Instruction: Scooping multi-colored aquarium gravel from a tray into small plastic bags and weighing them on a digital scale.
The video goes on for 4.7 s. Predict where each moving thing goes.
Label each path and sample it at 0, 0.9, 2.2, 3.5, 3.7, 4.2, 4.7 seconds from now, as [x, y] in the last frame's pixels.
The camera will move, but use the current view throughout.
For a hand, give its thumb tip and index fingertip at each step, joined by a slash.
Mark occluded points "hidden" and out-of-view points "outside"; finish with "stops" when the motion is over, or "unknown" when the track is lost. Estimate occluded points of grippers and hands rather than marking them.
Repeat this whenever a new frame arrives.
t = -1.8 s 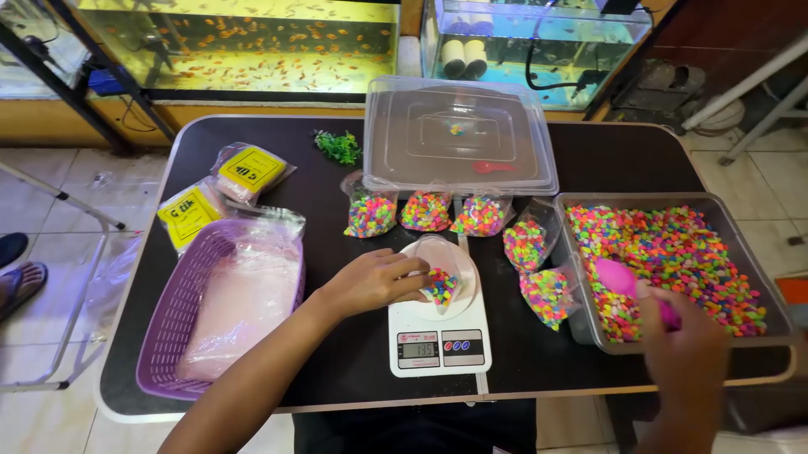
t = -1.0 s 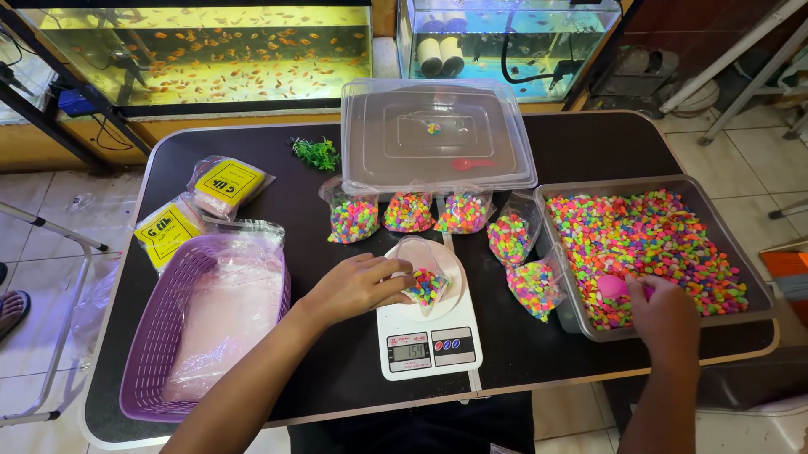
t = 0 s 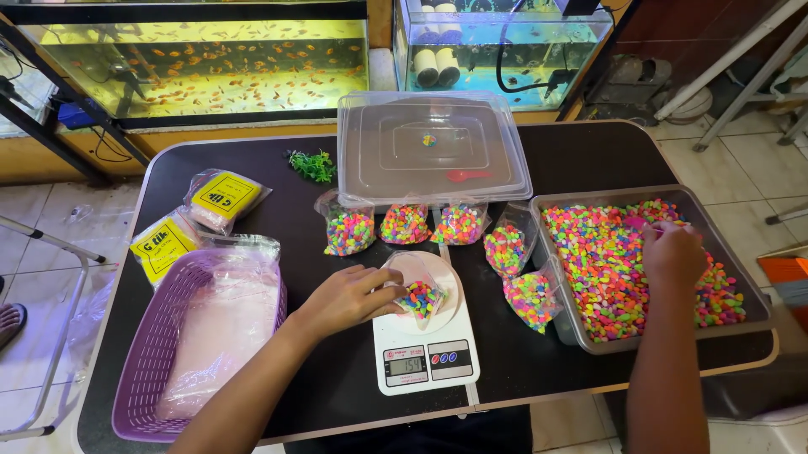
pink plastic scoop: [639, 224] [625, 243] [614, 246] [596, 232] [532, 245] [436, 284] [440, 289]
right hand: [647, 225]/[659, 230] [632, 245]/[631, 266] [622, 246]/[616, 258] [616, 237]/[611, 258] [553, 241]/[540, 243] [456, 277]/[457, 302] [448, 290]/[456, 296]

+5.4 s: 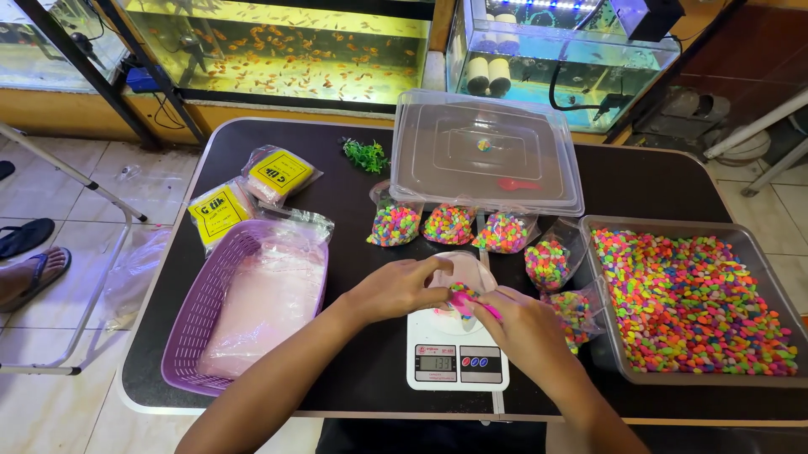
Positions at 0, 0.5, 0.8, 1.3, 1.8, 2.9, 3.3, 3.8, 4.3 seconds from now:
pink plastic scoop: [468, 301] [485, 291] [558, 299] [667, 338] [663, 318] [666, 322] [656, 309] [650, 284] [663, 267]
left hand: [446, 302]/[444, 296] [445, 297]/[444, 275] [444, 305]/[456, 288] [436, 289]/[448, 281] [427, 299]/[448, 288] [435, 273]/[445, 283] [439, 280]/[438, 290] [443, 295]/[449, 279] [439, 293]/[435, 293]
right hand: [473, 310]/[475, 303] [487, 302]/[497, 301] [577, 322]/[584, 305] [684, 343]/[690, 355] [677, 320]/[682, 335] [683, 325]/[690, 338] [671, 312]/[666, 331] [664, 286]/[658, 295] [680, 267]/[681, 274]

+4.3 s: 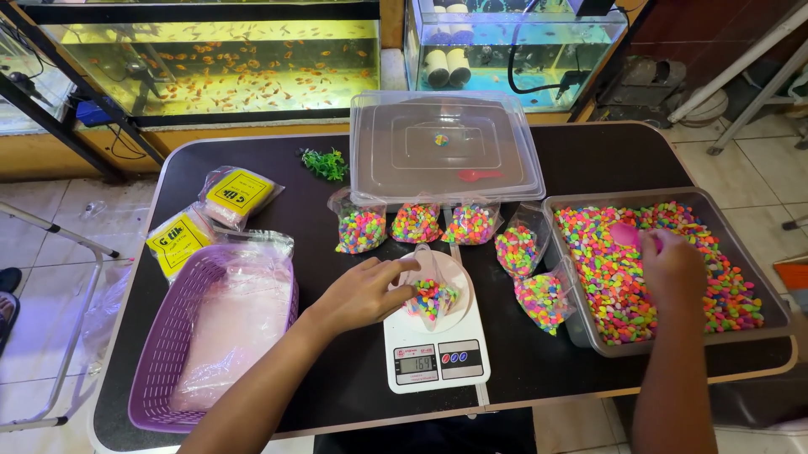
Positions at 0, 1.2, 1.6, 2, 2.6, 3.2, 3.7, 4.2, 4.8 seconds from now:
pink plastic scoop: [629, 236] [615, 238] [621, 242] [619, 246] [618, 246] [624, 240] [618, 227] [470, 284] [454, 281]
right hand: [643, 234]/[647, 241] [627, 245]/[630, 239] [634, 246]/[634, 243] [633, 248]/[634, 274] [629, 250]/[629, 275] [644, 248]/[639, 268] [638, 237]/[637, 261] [497, 277]/[487, 294] [472, 275]/[472, 297]

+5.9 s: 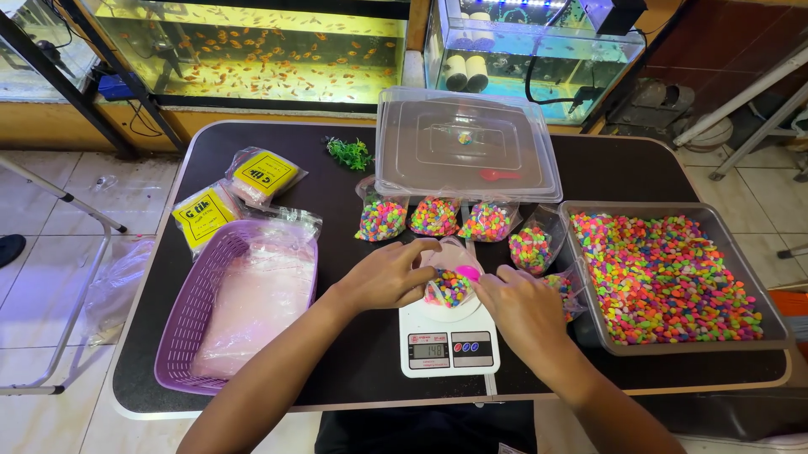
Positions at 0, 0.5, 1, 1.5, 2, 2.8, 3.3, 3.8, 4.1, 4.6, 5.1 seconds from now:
pink plastic scoop: [468, 274] [543, 271] [652, 298] [671, 292] [668, 246] [649, 255] [646, 250] [636, 249] [644, 239] [613, 237] [637, 252]
left hand: [425, 279]/[429, 279] [431, 281]/[437, 272] [428, 283]/[443, 274] [436, 291]/[431, 278] [421, 275]/[432, 280] stops
right hand: [481, 287]/[485, 289] [563, 289]/[564, 282] [668, 299]/[677, 311] [691, 294]/[696, 310] [680, 245]/[686, 259] [664, 258]/[660, 275] [660, 255]/[655, 276] [651, 255]/[650, 259] [659, 248]/[663, 247] [630, 251]/[629, 238] [655, 247]/[660, 252]

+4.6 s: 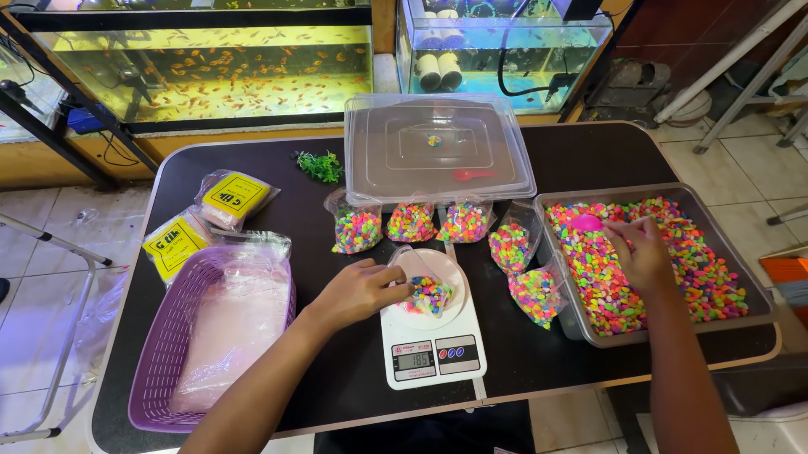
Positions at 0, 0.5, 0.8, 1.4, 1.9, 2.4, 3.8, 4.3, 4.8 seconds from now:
pink plastic scoop: [591, 224] [616, 238] [618, 226] [615, 237] [603, 236] [606, 236] [632, 223] [598, 233] [462, 284]
left hand: [395, 282]/[403, 290] [395, 283]/[405, 288] [396, 283]/[404, 290] [400, 286]/[405, 290] [400, 285]/[405, 289] [400, 286]/[405, 289] [400, 283]/[405, 289] [404, 286]/[406, 287] [412, 294]/[409, 292]
right hand: [608, 238]/[606, 224] [633, 232]/[639, 236] [630, 225]/[641, 228] [626, 237]/[632, 237] [611, 237]/[614, 233] [618, 232]/[625, 238] [643, 225]/[643, 243] [614, 234]/[600, 239] [483, 276]/[480, 299]

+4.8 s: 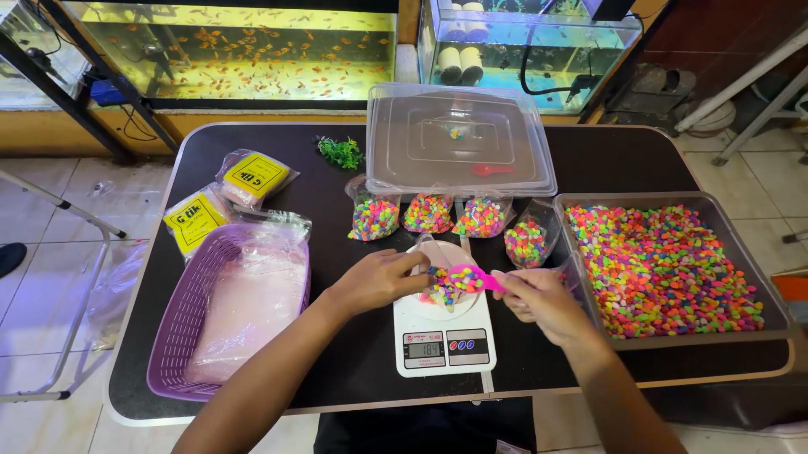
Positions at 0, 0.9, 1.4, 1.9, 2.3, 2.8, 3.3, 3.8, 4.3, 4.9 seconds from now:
pink plastic scoop: [476, 280] [466, 271] [461, 274] [458, 285] [445, 280] [482, 281] [653, 299] [640, 293] [633, 279] [622, 260]
left hand: [427, 287]/[423, 284] [428, 292]/[423, 283] [430, 291]/[427, 282] [431, 291]/[430, 283] [427, 287]/[428, 272] [430, 284]/[430, 263] [430, 292]/[433, 277] [424, 285]/[430, 272] [419, 284]/[427, 273] [421, 281]/[423, 270]
right hand: [498, 274]/[494, 296] [477, 270]/[490, 286] [472, 289]/[480, 290] [471, 295]/[471, 292] [466, 290]/[465, 287] [494, 288]/[502, 288] [672, 298]/[686, 304] [652, 289]/[663, 290] [648, 281]/[645, 289] [634, 262]/[626, 279]

